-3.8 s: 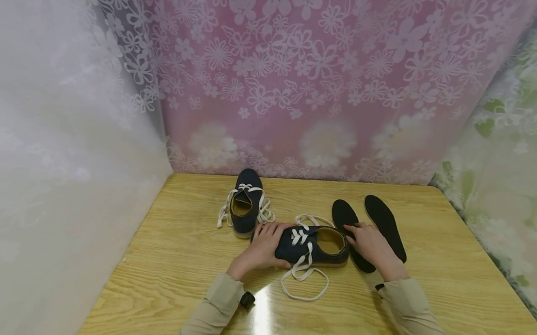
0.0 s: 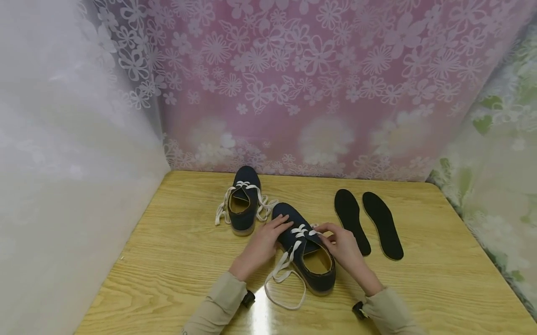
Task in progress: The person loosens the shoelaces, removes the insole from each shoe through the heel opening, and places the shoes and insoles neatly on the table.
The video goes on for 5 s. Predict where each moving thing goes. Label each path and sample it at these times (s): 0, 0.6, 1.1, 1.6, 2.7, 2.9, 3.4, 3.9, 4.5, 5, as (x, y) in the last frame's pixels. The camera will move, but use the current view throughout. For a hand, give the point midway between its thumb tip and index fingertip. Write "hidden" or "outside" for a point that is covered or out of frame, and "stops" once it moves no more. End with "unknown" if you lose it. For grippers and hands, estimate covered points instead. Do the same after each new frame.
navy sneaker with white laces: (304, 248) (302, 250) (302, 250) (302, 250) (295, 249) (293, 246) (295, 246) (293, 242) (287, 238) (271, 223)
left hand: (290, 229) (292, 264) (284, 274) (274, 253) (281, 243) (281, 238) (286, 239) (291, 232) (286, 230) (269, 218)
right hand: (322, 233) (322, 233) (323, 241) (323, 256) (320, 243) (317, 243) (316, 242) (309, 233) (304, 229) (285, 219)

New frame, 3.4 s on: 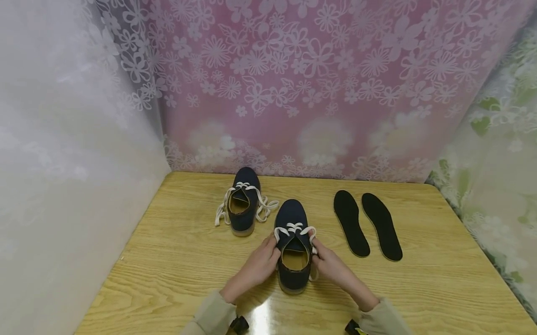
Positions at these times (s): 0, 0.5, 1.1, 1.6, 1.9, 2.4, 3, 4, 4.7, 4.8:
navy sneaker with white laces: (294, 246) (292, 242) (286, 237) (270, 223) (255, 215) (220, 215) (195, 234) (200, 228) (208, 214) (209, 212)
left hand: (285, 239) (290, 232) (285, 230) (268, 218) (250, 216) (214, 216) (189, 235) (197, 225) (204, 209) (205, 207)
right hand: (314, 242) (308, 233) (302, 229) (284, 219) (267, 215) (236, 208) (208, 224) (215, 220) (228, 221) (230, 221)

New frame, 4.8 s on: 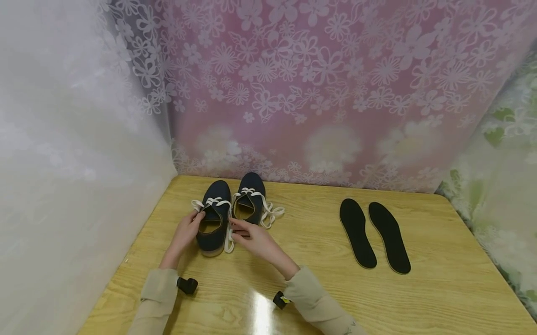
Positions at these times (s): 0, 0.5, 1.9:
left hand: (210, 211) (216, 200) unknown
right hand: (235, 227) (251, 223) unknown

